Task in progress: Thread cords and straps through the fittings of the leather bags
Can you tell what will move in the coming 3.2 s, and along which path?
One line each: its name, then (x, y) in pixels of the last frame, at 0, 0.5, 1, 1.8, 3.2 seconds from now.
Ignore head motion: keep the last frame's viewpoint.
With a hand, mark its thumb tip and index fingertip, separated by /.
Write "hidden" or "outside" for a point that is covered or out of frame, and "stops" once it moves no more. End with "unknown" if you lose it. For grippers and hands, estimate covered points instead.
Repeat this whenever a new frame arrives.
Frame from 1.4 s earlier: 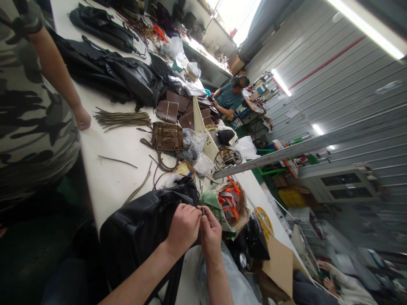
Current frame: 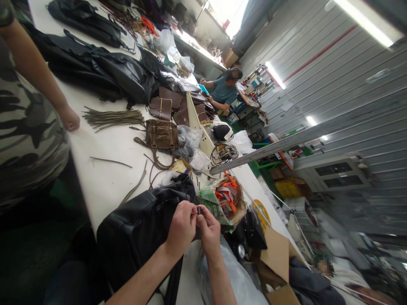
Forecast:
black drawstring cord with small slider: (198, 210) (199, 212) (193, 212) (170, 237) (180, 232)
left hand: (193, 212)/(195, 216) (195, 213)/(197, 216) (191, 220)/(192, 216) (168, 239)/(162, 253) unknown
right hand: (199, 215)/(197, 207) (200, 216)/(199, 207) (196, 219)/(192, 207) (174, 246)/(166, 237) (185, 230)/(181, 225)

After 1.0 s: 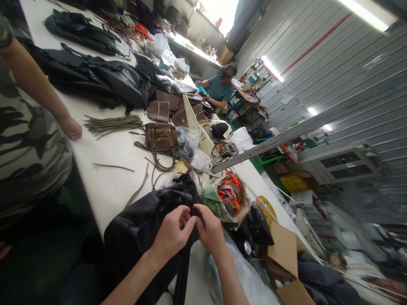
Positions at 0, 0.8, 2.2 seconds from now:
black drawstring cord with small slider: (194, 211) (173, 236) (183, 232)
left hand: (193, 219)/(193, 215) (170, 238)/(166, 252) unknown
right hand: (198, 218)/(193, 206) (177, 245)/(168, 237) (188, 229)/(184, 225)

